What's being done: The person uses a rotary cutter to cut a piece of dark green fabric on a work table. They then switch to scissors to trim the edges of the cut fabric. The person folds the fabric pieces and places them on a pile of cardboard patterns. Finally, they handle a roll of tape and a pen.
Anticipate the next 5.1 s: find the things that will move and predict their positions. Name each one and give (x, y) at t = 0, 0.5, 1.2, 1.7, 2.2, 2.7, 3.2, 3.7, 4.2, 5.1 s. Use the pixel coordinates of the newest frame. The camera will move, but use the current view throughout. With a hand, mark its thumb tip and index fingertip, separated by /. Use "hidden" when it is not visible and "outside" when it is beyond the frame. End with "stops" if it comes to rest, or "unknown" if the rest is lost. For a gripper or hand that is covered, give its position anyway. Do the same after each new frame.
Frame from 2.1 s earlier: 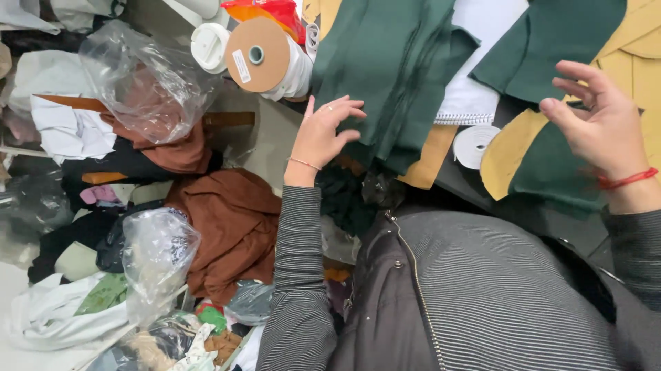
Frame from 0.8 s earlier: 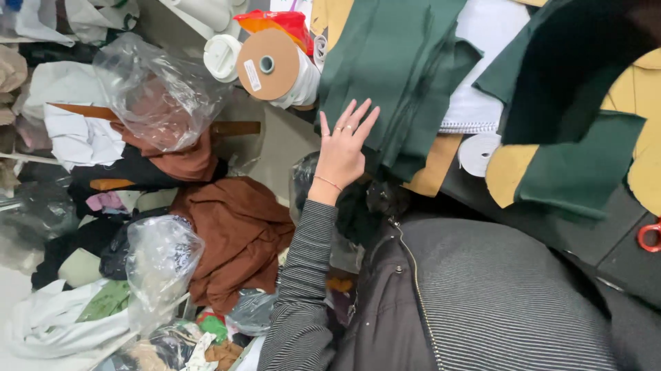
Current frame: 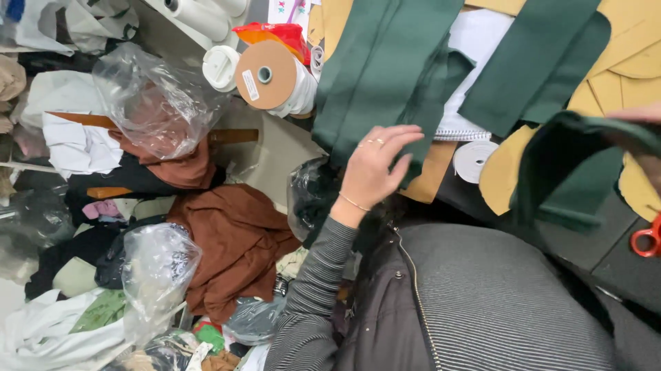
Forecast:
dark green fabric strip: (568, 155) (567, 168) (568, 186) (568, 186) (568, 186) (568, 186) (568, 186) (568, 186) hidden hidden
short dark green fabric strip: hidden (396, 91) (433, 85) (488, 85) (538, 84) (578, 31) (506, 86) stops
dark green fabric band: hidden hidden hidden (386, 86) (392, 68) (402, 81) (422, 73) (503, 132) (558, 172) (558, 172)
large dark green fabric panel: hidden hidden hidden hidden hidden hidden (340, 82) (340, 82) (371, 65) (370, 153)
left hand: (405, 161)/(417, 134) (335, 175)/(351, 154) (414, 155)/(407, 141) (356, 173)/(370, 143) (362, 143)/(366, 134) (376, 155)/(380, 149) (448, 138)/(452, 118) (357, 165)/(373, 130) (352, 135)/(361, 118) (391, 170)/(386, 148)
right hand: (586, 154)/(578, 127) (582, 234)/(568, 206) (473, 120)/(460, 99) unknown

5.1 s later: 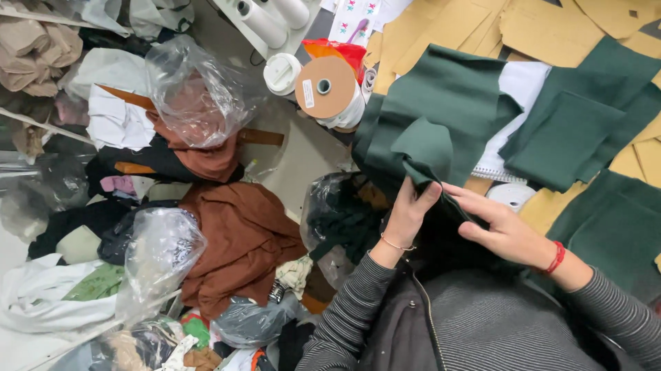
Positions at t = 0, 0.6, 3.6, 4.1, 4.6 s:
large dark green fabric panel: (429, 165) (483, 165) (376, 88) stops
long dark green fabric panel: (449, 98) (449, 98) (449, 98) (414, 114) (437, 108)
left hand: (435, 186)/(431, 164) (497, 237)/(488, 174) (417, 162)/(413, 149) (358, 143)/(334, 138) (410, 144)/(404, 137)
right hand: (461, 228)/(445, 199) (531, 151)/(491, 153) unknown

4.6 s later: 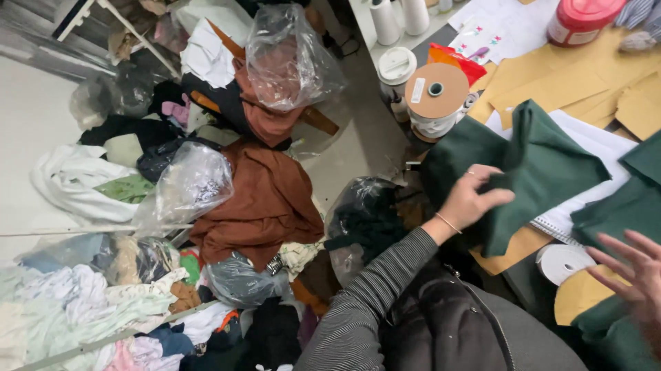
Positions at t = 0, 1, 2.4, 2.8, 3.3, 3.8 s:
long dark green fabric panel: (532, 175) (613, 212) hidden (583, 249) (591, 261) outside
left hand: (506, 200)/(500, 190) (595, 266)/(586, 238) (458, 183)/(457, 157) (486, 210)/(514, 183) (465, 152)/(465, 124) (639, 101)/(642, 71)
right hand: (638, 247)/(622, 225) (619, 250)/(613, 238) unknown

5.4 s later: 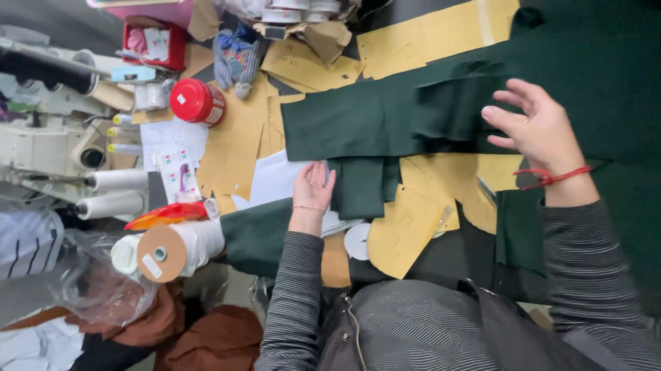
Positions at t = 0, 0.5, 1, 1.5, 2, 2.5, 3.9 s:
long dark green fabric panel: (398, 113) (413, 128) (453, 74) stops
tapered dark green fabric panel: (255, 235) (255, 235) (255, 235) (255, 235) (255, 235) (250, 210) (428, 168)
left hand: (310, 163)/(315, 158) (349, 113)/(346, 112) (439, 196)/(440, 156) (349, 232)/(351, 224) (321, 223)/(293, 200) (291, 223)/(286, 218) (276, 172)/(284, 166)

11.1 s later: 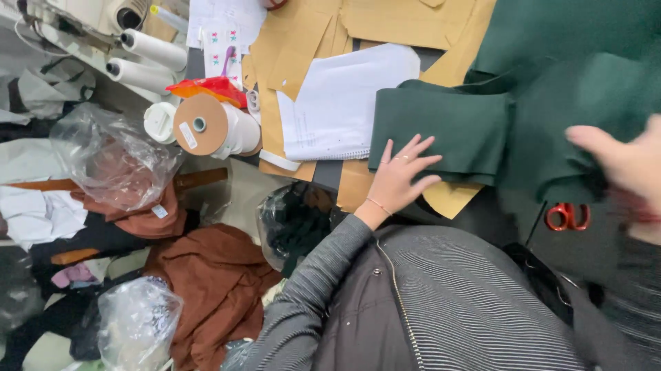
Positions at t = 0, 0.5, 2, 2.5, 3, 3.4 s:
tapered dark green fabric panel: (465, 132) (430, 132) outside stops
rounded cardboard pocket pattern: hidden hidden (401, 184) (480, 167) stops
left hand: (432, 182)/(433, 156) (369, 161)/(353, 153) (359, 172)/(351, 175) (480, 231)/(476, 227) (500, 233)/(520, 216) (502, 210)/(504, 198)
right hand: (541, 137)/(564, 129) (460, 140)/(483, 122) unknown

